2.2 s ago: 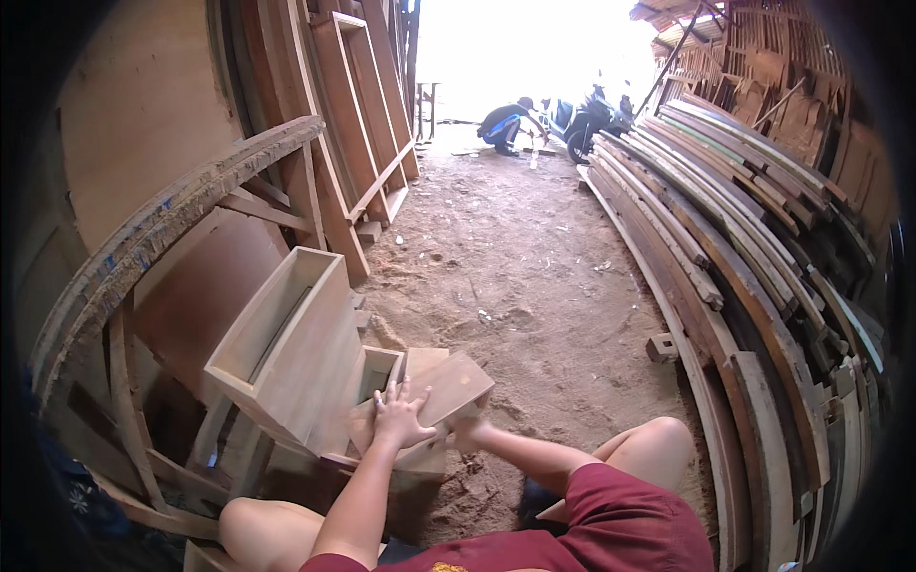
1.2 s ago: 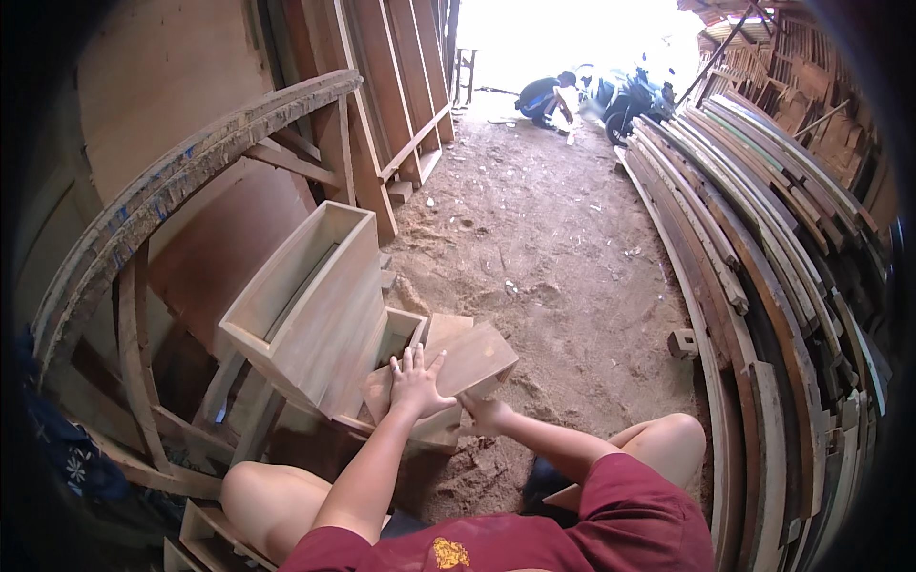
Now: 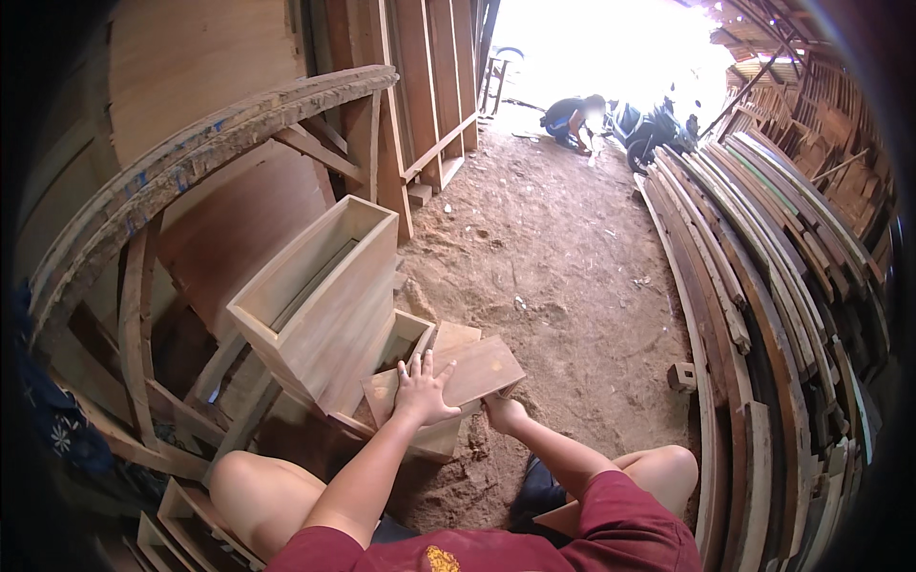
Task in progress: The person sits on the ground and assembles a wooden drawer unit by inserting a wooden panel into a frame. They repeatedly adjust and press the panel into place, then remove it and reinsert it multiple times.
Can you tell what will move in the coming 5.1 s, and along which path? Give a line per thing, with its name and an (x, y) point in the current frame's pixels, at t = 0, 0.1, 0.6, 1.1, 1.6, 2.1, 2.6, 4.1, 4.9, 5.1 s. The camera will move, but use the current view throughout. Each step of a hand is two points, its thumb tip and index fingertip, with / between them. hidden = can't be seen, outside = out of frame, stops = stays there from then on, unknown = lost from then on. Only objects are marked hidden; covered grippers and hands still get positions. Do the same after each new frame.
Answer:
left hand: (455, 411)/(451, 361) (453, 410)/(448, 360) (452, 409)/(452, 358) (443, 393)/(438, 347) (445, 386)/(439, 342) (445, 381)/(438, 340) (450, 382)/(442, 340) (440, 407)/(447, 355) (431, 407)/(440, 355) (439, 406)/(448, 354)
right hand: (481, 407)/(484, 394) (465, 421)/(470, 398) (470, 417)/(487, 388) (445, 440)/(456, 392) (445, 414)/(470, 378) (406, 429)/(416, 387) (393, 437)/(402, 401) (437, 425)/(462, 384) (433, 433)/(442, 385) (434, 430)/(440, 383)

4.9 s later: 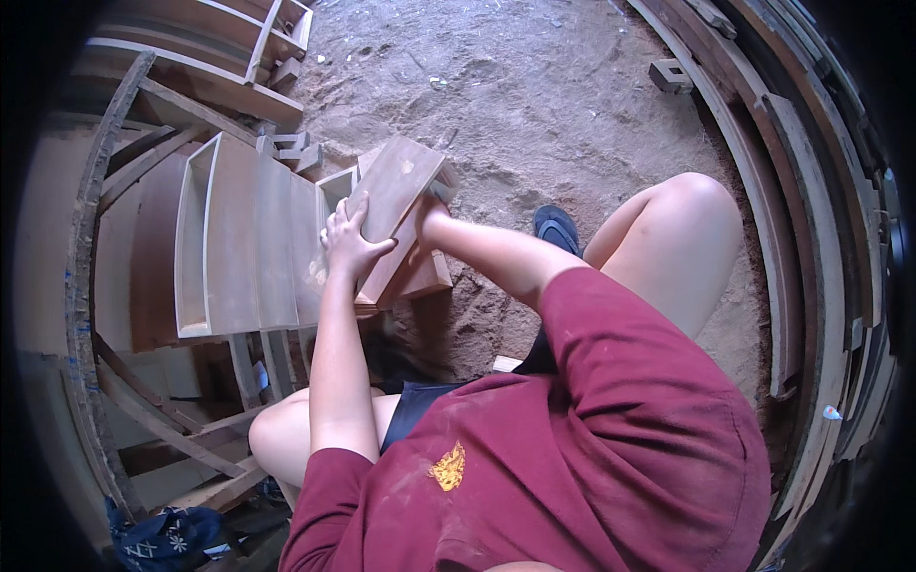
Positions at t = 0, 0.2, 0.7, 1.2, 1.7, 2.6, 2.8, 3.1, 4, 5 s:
small wooden drawer box: (395, 214) (401, 210) (394, 210) (396, 210) (406, 213) (398, 219) (407, 214) (406, 214) (402, 217) (369, 238)
folded sandpaper piece: hidden hidden hidden hidden (496, 128) (463, 74) (469, 82) (462, 102) (749, 264) (773, 199)
small white glue bottle: (832, 413) (832, 413) (832, 413) (832, 413) (832, 413) (832, 413) (832, 413) (832, 413) (832, 413) (837, 395)
left hand: (392, 248)/(366, 194) (397, 242)/(370, 188) (402, 243)/(372, 193) (412, 211)/(380, 180) (379, 199)/(369, 207) (402, 217)/(435, 230) (397, 218)/(368, 209) (396, 251)/(385, 177) (412, 226)/(350, 188) (394, 251)/(349, 220)
right hand: (419, 267)/(399, 214) (416, 264)/(394, 214) (428, 250)/(416, 203) (462, 202)/(443, 189) (527, 133)/(490, 136) (467, 81)/(451, 70) (477, 87)/(459, 76) (465, 100)/(450, 93) (774, 255)/(766, 257) (839, 386)/(837, 387)

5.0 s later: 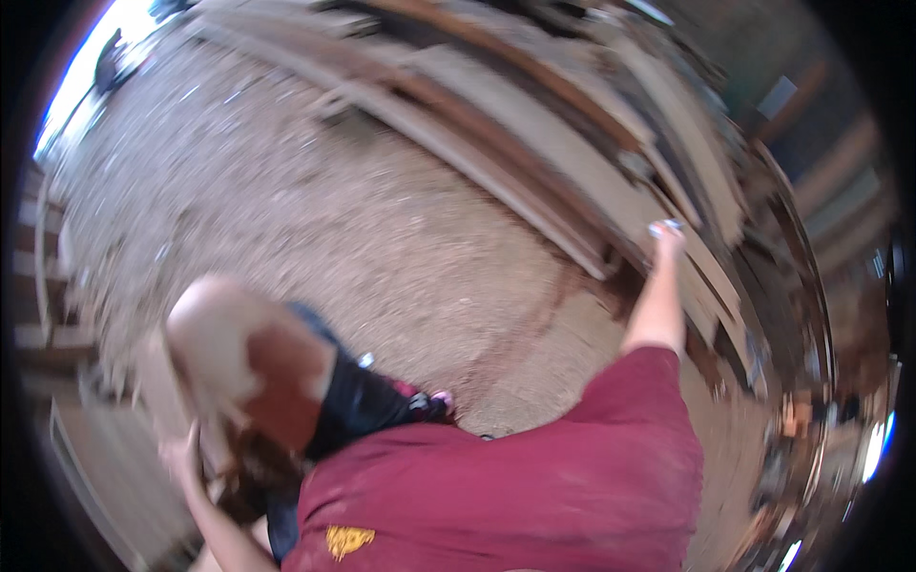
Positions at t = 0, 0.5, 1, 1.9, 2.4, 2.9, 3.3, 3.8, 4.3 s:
folded sandpaper piece: (418, 160) (389, 118) (230, 312) (222, 327) (222, 330) (223, 336) (229, 341) (237, 346) (242, 351)
small white glue bottle: (664, 227) (306, 81) (193, 362) (185, 363) (187, 363) (189, 366) (196, 371) (205, 379) (210, 385)
left hand: (198, 422)/(160, 417) (206, 409)/(167, 435) (199, 405)/(162, 427) stops
right hand: (660, 220)/(660, 221) (346, 56)/(334, 54) (215, 356)/(211, 357) (199, 362)/(202, 357) (200, 363)/(203, 356) (202, 366)/(206, 358) (208, 372)/(210, 364) (215, 380)/(217, 372) (220, 386)/(222, 380)

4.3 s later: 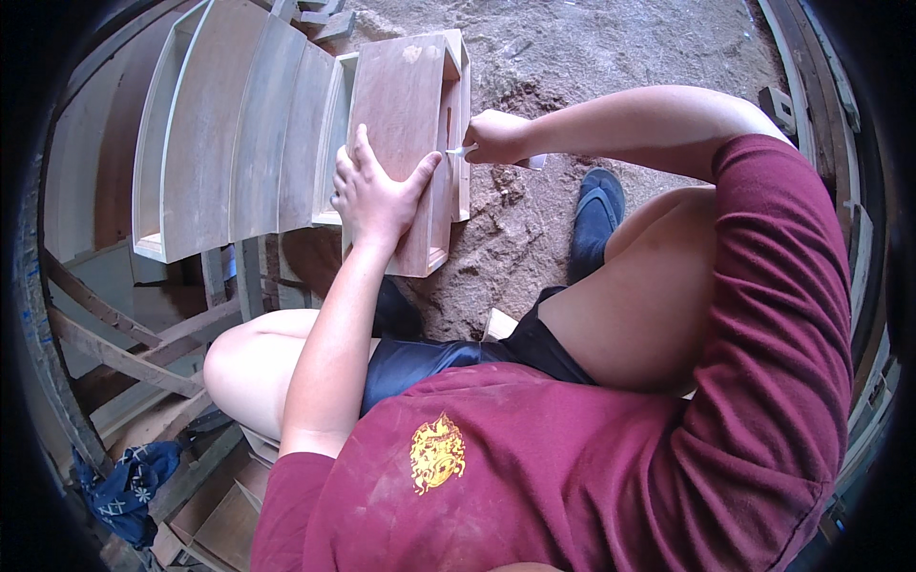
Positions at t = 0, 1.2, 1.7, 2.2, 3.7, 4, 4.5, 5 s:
small wooden drawer box: (401, 150) (405, 140) (396, 135) (394, 134) (355, 173) (355, 173) (398, 154) (398, 150)
folded sandpaper piece: (532, 162) (789, 230) (740, 475) (731, 491) (501, 182) (528, 230) (474, 146) (464, 153)
small white glue bottle: (465, 150) (807, 153) (767, 483) stops
left hand: (438, 161)/(354, 131) (407, 138)/(342, 116) (399, 127)/(340, 105) (393, 117)/(328, 98) (428, 179)/(428, 132) (490, 201)/(493, 190) (414, 149)/(363, 124) (413, 156)/(361, 132)
right hand: (470, 159)/(475, 154) (807, 164)/(813, 149) (770, 468)/(769, 475) (764, 499)/(756, 492) (542, 181)/(534, 149) (507, 179)/(492, 201) (459, 149)/(474, 150) (450, 151)/(466, 147)

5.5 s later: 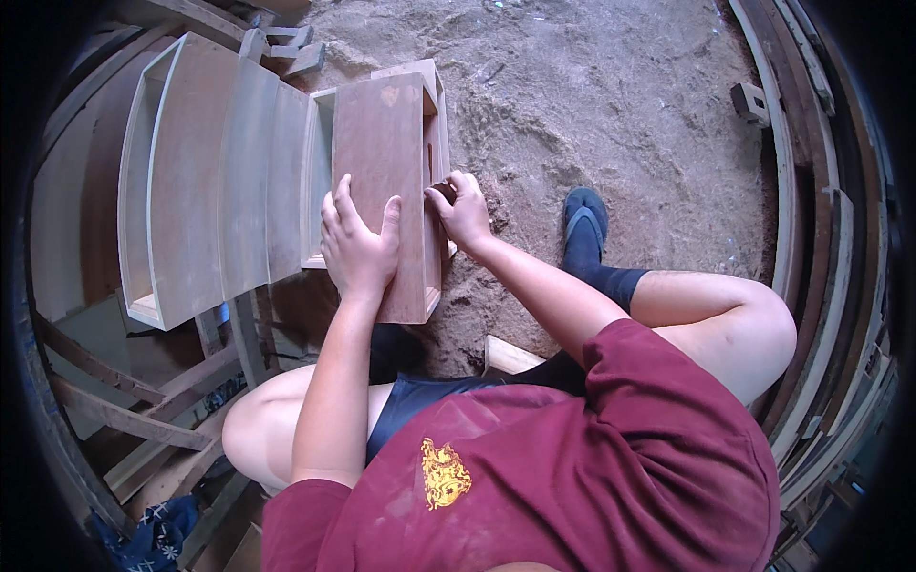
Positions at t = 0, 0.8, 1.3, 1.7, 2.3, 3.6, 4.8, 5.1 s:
folded sandpaper piece: (442, 192) (438, 157) (439, 181) (442, 137) (432, 169) hidden hidden (435, 178)
left hand: (397, 202)/(342, 179) (399, 203)/(343, 178) (398, 203)/(343, 178) (398, 201)/(343, 177) (398, 202)/(342, 178) (399, 202)/(344, 177) (436, 224)/(351, 168) (434, 227)/(351, 173)
right hand: (429, 189)/(446, 185) (426, 161)/(443, 154) (425, 171)/(441, 163) (430, 137)/(455, 126) (420, 165)/(452, 139) (433, 153)/(454, 131) (429, 157)/(451, 135) (428, 170)/(451, 147)

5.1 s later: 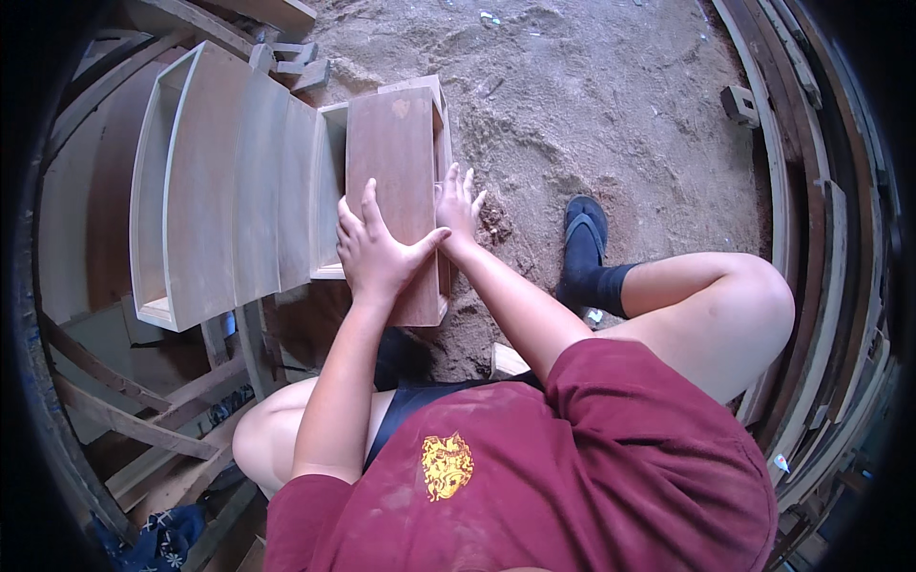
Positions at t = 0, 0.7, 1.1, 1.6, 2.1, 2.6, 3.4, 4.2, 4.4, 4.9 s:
folded sandpaper piece: (441, 187) (437, 195) (441, 191) (450, 167) (446, 153) (447, 172) (446, 134) (440, 178) (445, 135) (443, 187)
right hand: (434, 179)/(456, 158) (435, 187)/(452, 163) (430, 187)/(463, 163) (440, 167)/(459, 165) (435, 157)/(450, 153) (433, 165)/(454, 163) (434, 143)/(446, 135) (432, 170)/(443, 160) (434, 147)/(444, 134) (435, 180)/(445, 172)

